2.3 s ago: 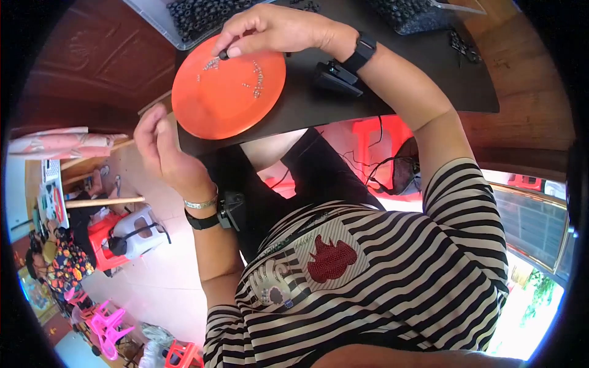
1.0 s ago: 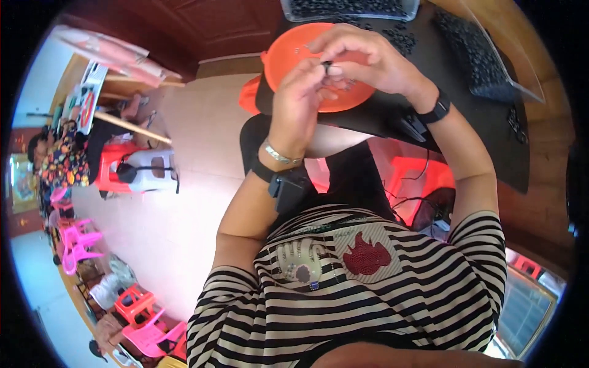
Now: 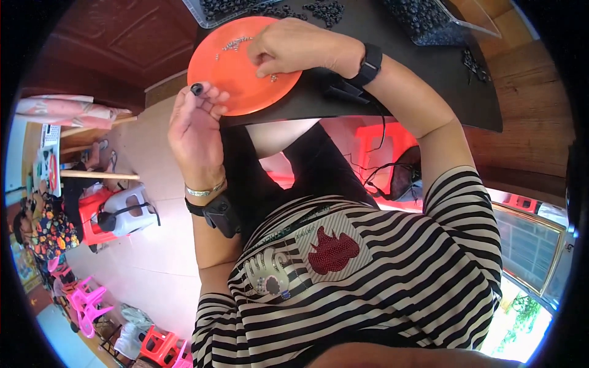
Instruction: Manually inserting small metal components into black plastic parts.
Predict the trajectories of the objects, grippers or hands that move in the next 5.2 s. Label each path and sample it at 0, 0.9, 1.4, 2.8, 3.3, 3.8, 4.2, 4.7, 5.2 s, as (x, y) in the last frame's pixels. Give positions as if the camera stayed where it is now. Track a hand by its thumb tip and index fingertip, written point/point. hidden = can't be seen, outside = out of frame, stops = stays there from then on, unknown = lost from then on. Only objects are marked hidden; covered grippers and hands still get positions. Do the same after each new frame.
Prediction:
black plastic housing: (197, 89) (212, 83) (229, 71) (205, 77) (211, 82) (226, 75) (229, 68) (235, 69) (236, 70)
small black plastic insert: hidden hidden hidden hidden hidden (261, 13) (240, 42) (239, 46) (238, 60)
left hand: (186, 95)/(200, 86) (201, 89)/(216, 80) (217, 76)/(235, 68) (195, 84)/(211, 74) (200, 89)/(217, 80) (212, 80)/(231, 72) (215, 74)/(236, 66) (222, 73)/(241, 66) (224, 73)/(243, 68)
right hand: (267, 65)/(269, 60) (270, 64)/(269, 59) (245, 49)/(241, 46) outside (313, 4)/(311, 1) (265, 12)/(252, 13) (246, 39)/(232, 41) (246, 48)/(232, 47) (242, 58)/(236, 58)

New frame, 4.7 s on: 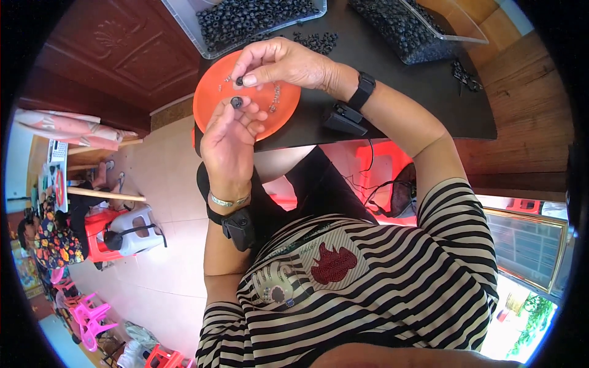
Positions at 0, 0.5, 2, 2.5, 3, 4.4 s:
black plastic housing: (237, 102) (238, 103) (233, 99) (234, 76) hidden hidden
small black plastic insert: (239, 81) (239, 94) (232, 98) (234, 75) hidden hidden
left hand: (225, 106)/(243, 99) (227, 106)/(244, 101) (221, 105)/(233, 86) (215, 109)/(234, 91) (202, 115)/(221, 104) (216, 94)/(236, 83)
right hand: (246, 83)/(234, 81) (242, 93)/(237, 92) (243, 105)/(226, 90) (240, 82)/(235, 69) outside (242, 97)/(223, 85)

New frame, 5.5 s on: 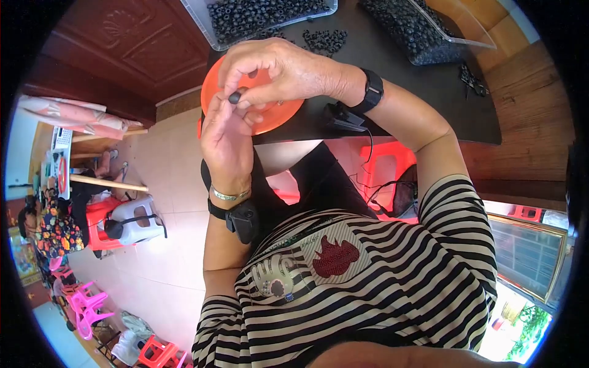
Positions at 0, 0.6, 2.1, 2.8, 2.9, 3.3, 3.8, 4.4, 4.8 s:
black plastic housing: (235, 98) (232, 100) (233, 104) (210, 109) (210, 110) (212, 109) (214, 110) (210, 110) hidden
left hand: (221, 102)/(234, 89) (217, 104)/(233, 85) (220, 111)/(234, 96) (201, 116)/(215, 105) stops
right hand: (244, 104)/(234, 93) (245, 106)/(233, 95) (244, 111)/(235, 101) (269, 89)/(267, 84) (281, 102)/(277, 96) (277, 94)/(278, 93) (286, 95)/(283, 88) (281, 86)/(281, 79) (280, 89)/(284, 83)

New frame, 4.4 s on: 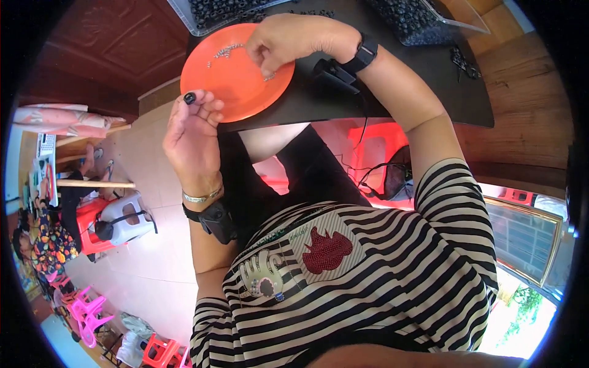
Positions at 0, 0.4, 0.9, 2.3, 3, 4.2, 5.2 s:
black plastic housing: (190, 98) hidden hidden (172, 105) (209, 62) (230, 57) (227, 58)
right hand: (265, 69)/(265, 61) (264, 72)/(268, 65) (243, 53)/(240, 50) (232, 71)/(221, 67) (232, 56)/(229, 48) (219, 41)/(244, 53) (226, 48)/(243, 58)

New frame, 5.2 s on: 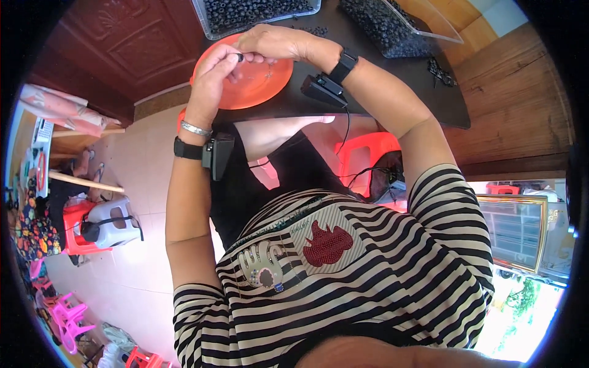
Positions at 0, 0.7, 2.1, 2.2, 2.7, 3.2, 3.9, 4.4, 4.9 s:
black plastic housing: (239, 57) (221, 55) (220, 54) (220, 53) (243, 62) (228, 56) (220, 55) (207, 60) (204, 66)
left hand: (235, 57)/(242, 60) (212, 54)/(226, 58) (209, 54)/(224, 55) (211, 52)/(225, 58) (241, 64)/(239, 59) (219, 54)/(232, 58) (213, 54)/(225, 56) (201, 60)/(212, 61) (195, 67)/(208, 66)
right hand: (238, 50)/(250, 61) (235, 54)/(233, 53) (234, 54)/(233, 52) (234, 54)/(236, 51) (237, 51)/(242, 58) (237, 57)/(242, 63) (236, 58)/(227, 51) (273, 60)/(274, 55) (274, 62)/(263, 60)

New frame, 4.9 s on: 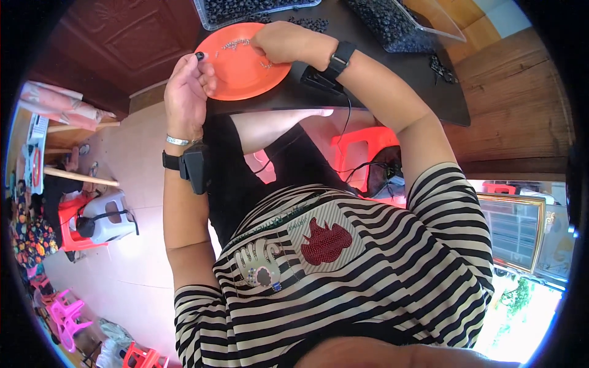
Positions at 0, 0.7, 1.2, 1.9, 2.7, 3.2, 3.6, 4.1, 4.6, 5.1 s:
black plastic housing: (200, 56) (215, 44) (215, 41) (224, 54) (210, 51) (205, 56) (213, 44) (177, 49) (201, 44) (220, 45)
small tangled metal springs: hidden (222, 46) (222, 47) (223, 48) (220, 51) (215, 59) (222, 49) hidden hidden hidden
left hand: (191, 57)/(204, 56) (206, 45)/(220, 43) (206, 42)/(222, 40) (220, 54)/(222, 52) (203, 52)/(214, 51) (197, 55)/(209, 55) (206, 43)/(218, 44) (168, 50)/(184, 46) (192, 46)/(208, 43) (209, 46)/(225, 43)
right hand: (273, 53)/(261, 51) (224, 46)/(220, 42) (231, 31)/(230, 34) (224, 41)/(229, 49) (226, 47)/(218, 44) (224, 56)/(218, 54) (220, 43)/(220, 44) (227, 57)/(222, 53) (228, 50)/(229, 50) (224, 36)/(217, 38)

